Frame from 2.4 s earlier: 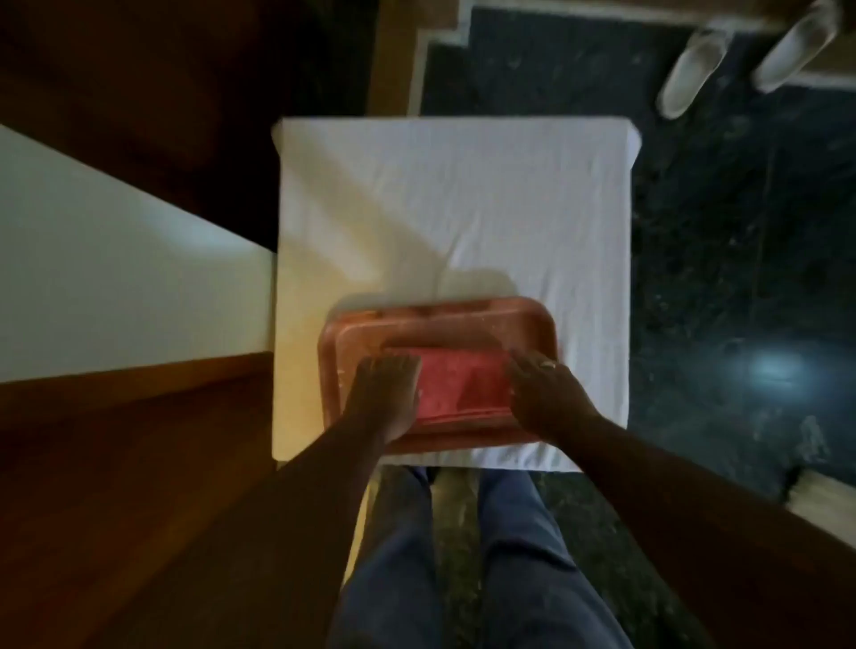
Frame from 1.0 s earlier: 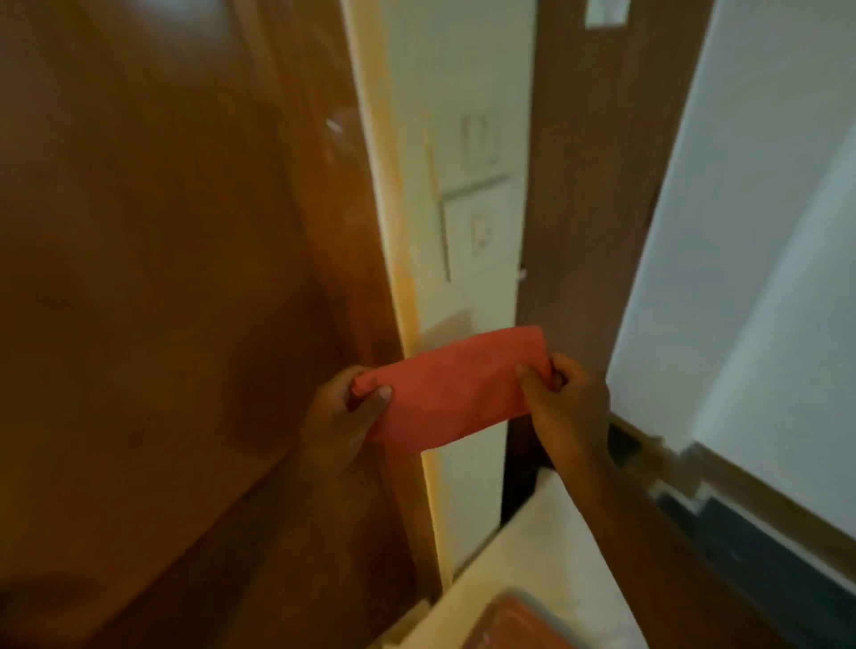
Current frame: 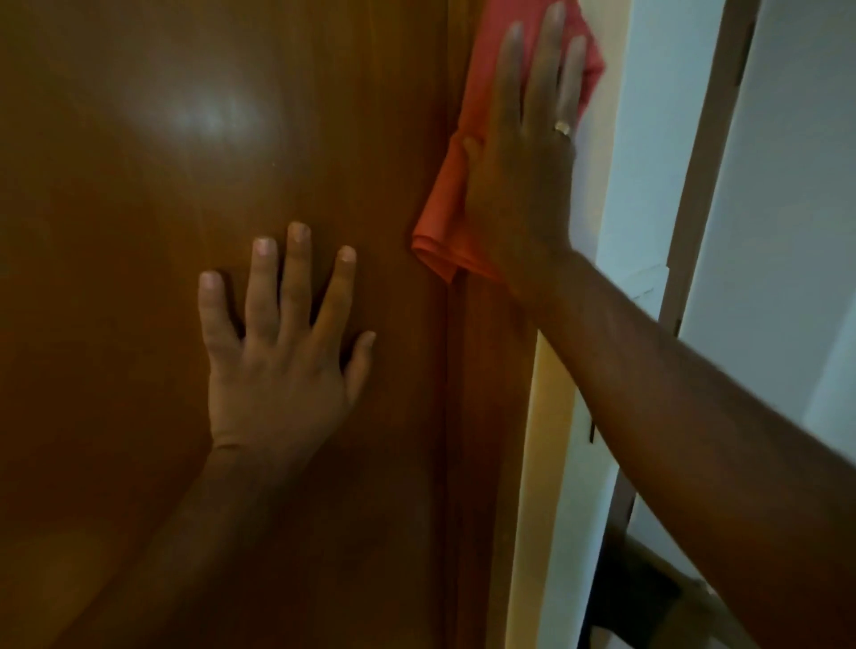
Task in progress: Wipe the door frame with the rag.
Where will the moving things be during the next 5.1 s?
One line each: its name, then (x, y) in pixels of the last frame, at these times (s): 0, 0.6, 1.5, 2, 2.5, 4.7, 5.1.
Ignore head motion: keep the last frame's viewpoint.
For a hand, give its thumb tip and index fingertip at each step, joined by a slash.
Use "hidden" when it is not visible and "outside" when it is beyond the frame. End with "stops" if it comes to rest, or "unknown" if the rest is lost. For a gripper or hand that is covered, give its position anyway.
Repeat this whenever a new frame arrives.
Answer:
red folded rag: (498, 141) (493, 241) outside outside outside hidden hidden
left hand: (362, 330)/(332, 247) (361, 246)/(317, 126) outside outside outside unknown
right hand: (489, 119)/(526, 45) (464, 251)/(499, 164) outside outside unknown

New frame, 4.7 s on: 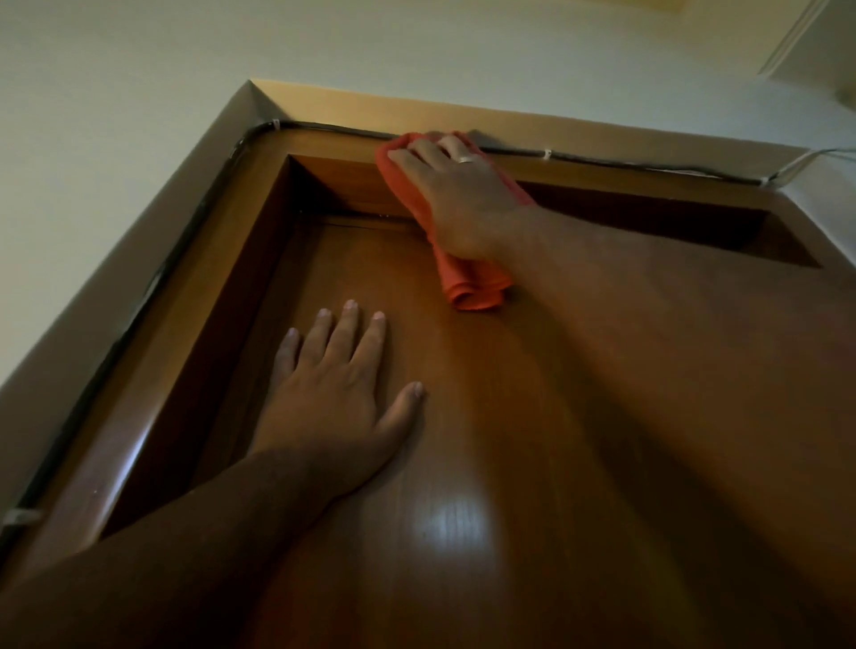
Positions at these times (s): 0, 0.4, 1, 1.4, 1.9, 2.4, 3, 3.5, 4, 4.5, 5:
red folded rag: (457, 221) (594, 238) (816, 267) (831, 283) outside outside outside hidden outside hidden hidden
left hand: (422, 376)/(379, 295) (422, 377)/(380, 298) (438, 382)/(379, 307) (652, 446)/(574, 367) (710, 506)/(632, 422) outside outside outside outside outside outside

